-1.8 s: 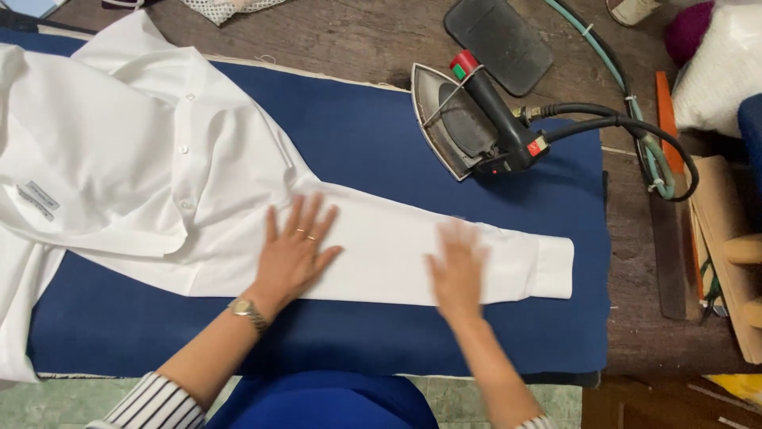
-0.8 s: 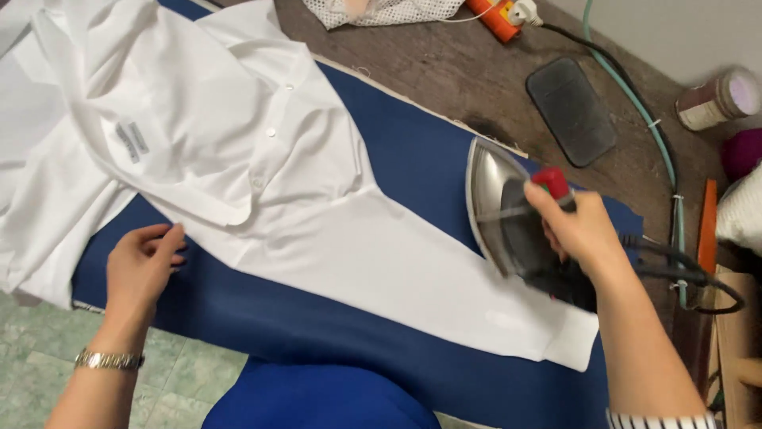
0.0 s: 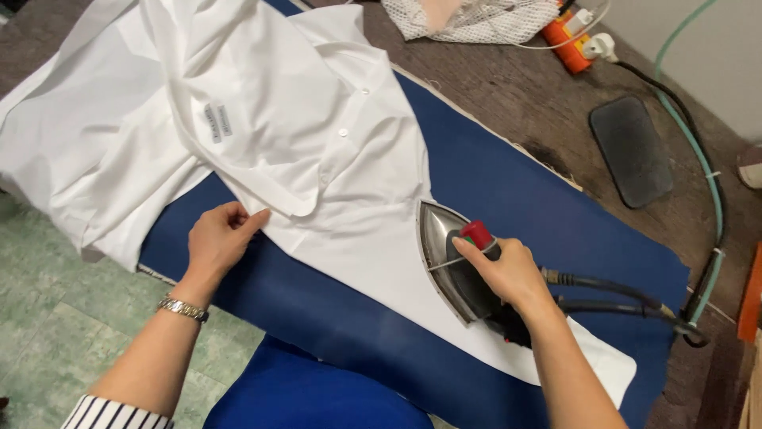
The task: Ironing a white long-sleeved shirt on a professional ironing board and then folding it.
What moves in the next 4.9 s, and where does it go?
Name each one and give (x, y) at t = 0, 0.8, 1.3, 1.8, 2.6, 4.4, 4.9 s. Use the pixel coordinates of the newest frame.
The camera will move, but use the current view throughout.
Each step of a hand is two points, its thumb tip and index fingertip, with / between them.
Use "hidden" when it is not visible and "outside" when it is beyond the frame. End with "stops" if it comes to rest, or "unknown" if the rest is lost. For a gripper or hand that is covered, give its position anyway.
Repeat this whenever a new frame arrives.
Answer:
white long-sleeved shirt: (286, 161) (285, 168) (300, 158) (288, 160) (272, 162) (153, 177) (202, 196)
steam iron with black handle: (470, 268) (411, 263) (595, 247) (554, 265) (390, 262) (595, 229) (595, 229)
right hand: (457, 244)/(479, 276) (377, 285)/(415, 274) (591, 203)/(622, 240) (546, 236)/(571, 267) (356, 270)/(399, 275) (471, 286)/(471, 277) (661, 358)/(658, 358)

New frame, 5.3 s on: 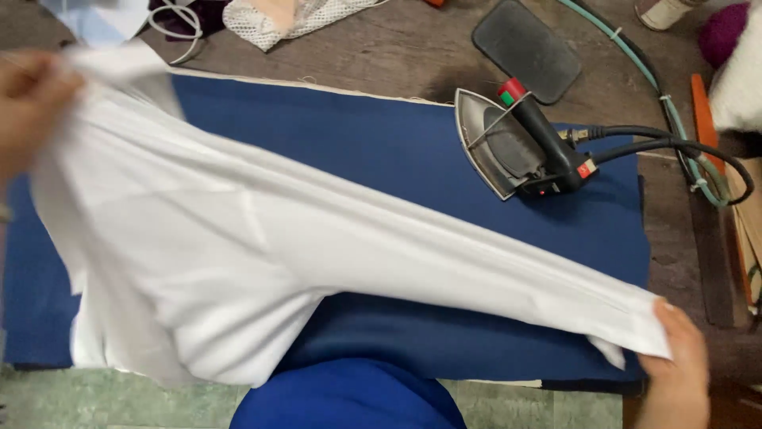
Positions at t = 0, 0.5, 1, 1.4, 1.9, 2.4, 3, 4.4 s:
white long-sleeved shirt: (256, 232) (287, 235) (283, 226) (284, 232) (283, 230) (289, 238) (298, 240) (279, 243)
left hand: (61, 71)/(49, 60) (237, 149)/(230, 138) (330, 255)/(320, 257) (348, 266)/(343, 268) (343, 279)/(341, 273) (283, 199)/(288, 184) (299, 223)/(302, 215) (274, 222)/(279, 197)
right hand: (656, 299)/(658, 302) (594, 279)/(592, 286) (594, 275)/(589, 285) (591, 275)/(588, 286) (615, 277)/(625, 285) (472, 259)/(478, 244) (506, 274)/(507, 266) (504, 107)/(512, 127)

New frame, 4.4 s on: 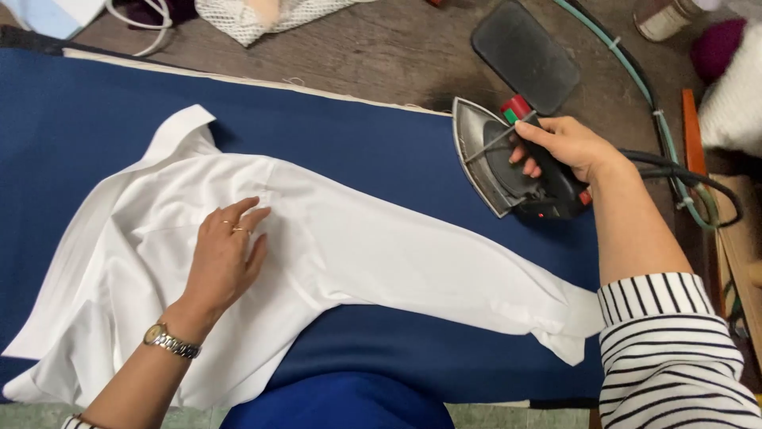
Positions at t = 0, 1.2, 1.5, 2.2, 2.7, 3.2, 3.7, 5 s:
white long-sleeved shirt: (274, 262) (274, 262) (274, 262) (255, 264) (162, 345) outside outside outside
steam iron with black handle: (516, 161) (342, 222) (399, 247) (529, 226) (475, 169) (470, 192) stops
left hand: (260, 241)/(266, 214) (230, 208)/(231, 186) (225, 208)/(227, 187) (127, 181)/(113, 180) (17, 256)/(63, 236) outside outside outside
right hand: (510, 126)/(516, 146) (294, 199)/(338, 220) (359, 238)/(406, 256) (511, 194)/(557, 231) (457, 123)/(489, 122) (130, 324)/(120, 289) outside outside

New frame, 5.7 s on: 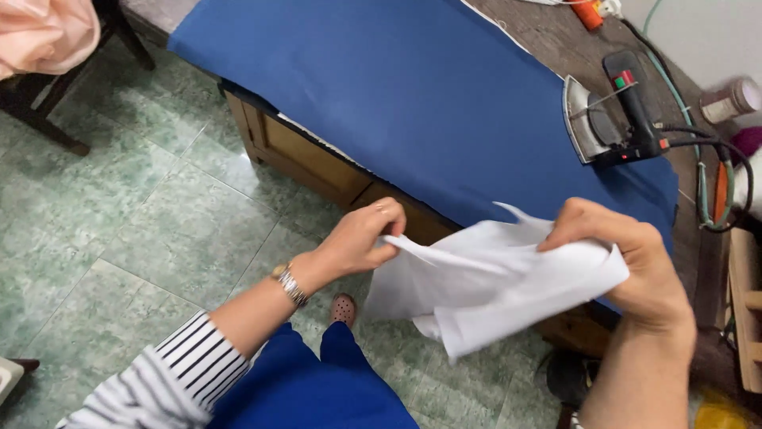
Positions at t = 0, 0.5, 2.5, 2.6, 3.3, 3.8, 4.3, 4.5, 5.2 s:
white long-sleeved shirt: (494, 280) (515, 274) (442, 127) (453, 151) (439, 152) (434, 140) (436, 141) (436, 141) (436, 147)
left hand: (391, 247)/(393, 240) (446, 292)/(441, 269) outside (503, 32)/(507, 31) (483, 97)/(481, 103) (484, 146)/(496, 104) (480, 119)/(489, 98) (478, 120)/(489, 93) (474, 91)/(489, 100)
right hand: (560, 261)/(546, 258) (622, 257)/(613, 263) (549, 183)/(543, 163) (540, 181)/(534, 171) (533, 167)/(523, 158) (527, 165)/(521, 142) (575, 112)/(579, 97) (630, 80)/(636, 79) (599, 85)/(622, 104)

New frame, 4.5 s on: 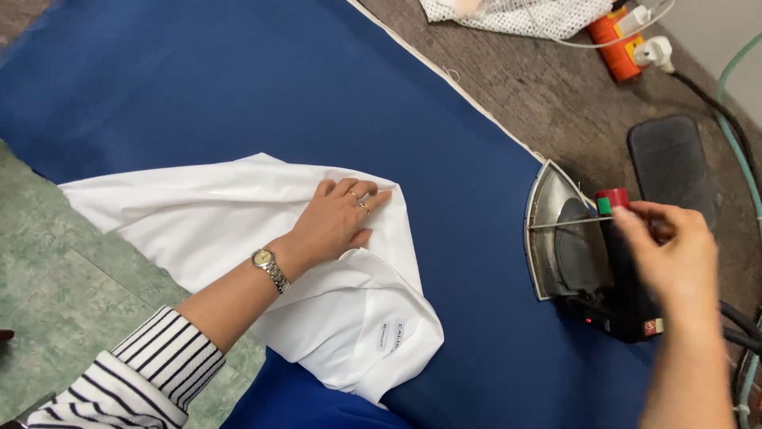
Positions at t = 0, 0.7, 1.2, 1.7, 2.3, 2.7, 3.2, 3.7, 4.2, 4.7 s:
white long-sleeved shirt: (298, 253) (301, 258) (298, 254) (270, 261) (277, 269) (110, 392) outside outside outside (393, 359)
steam iron with black handle: (592, 250) (556, 251) (461, 257) (457, 259) (573, 235) (575, 242) stops
left hand: (368, 228)/(388, 192) (374, 183)/(400, 194) (359, 191)/(382, 185) (366, 258)/(367, 245) (371, 377)/(366, 375) outside outside outside outside/(46, 366) (300, 266)/(292, 223)
right hand: (618, 211)/(634, 207) (545, 222)/(573, 264) (427, 267)/(465, 266) (414, 273)/(452, 270) (582, 203)/(613, 230) (204, 422)/(160, 422) outside outside outside outside/(609, 428)

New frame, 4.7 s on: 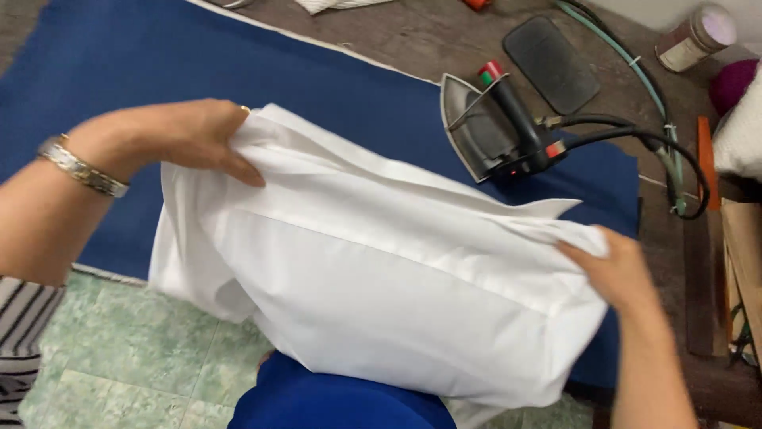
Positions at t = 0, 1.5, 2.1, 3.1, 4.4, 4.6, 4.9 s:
white long-sleeved shirt: (381, 268) (378, 256) (378, 256) (378, 256) (365, 262) (357, 257) (358, 253)
steam iron with black handle: (494, 129) (494, 129) (494, 129) (505, 127) (379, 202) (433, 235) (492, 255)
left hand: (260, 185)/(242, 159) (298, 224)/(330, 168) (287, 228)/(311, 204) (318, 216)/(324, 171) (273, 175)/(288, 154) (273, 173)/(288, 155) (299, 190)/(278, 174)
right hand: (560, 248)/(567, 244) (469, 280)/(509, 245) (454, 294)/(483, 243) (498, 74)/(517, 118) (340, 176)/(379, 193) (396, 210)/(434, 230) (466, 224)/(501, 242)

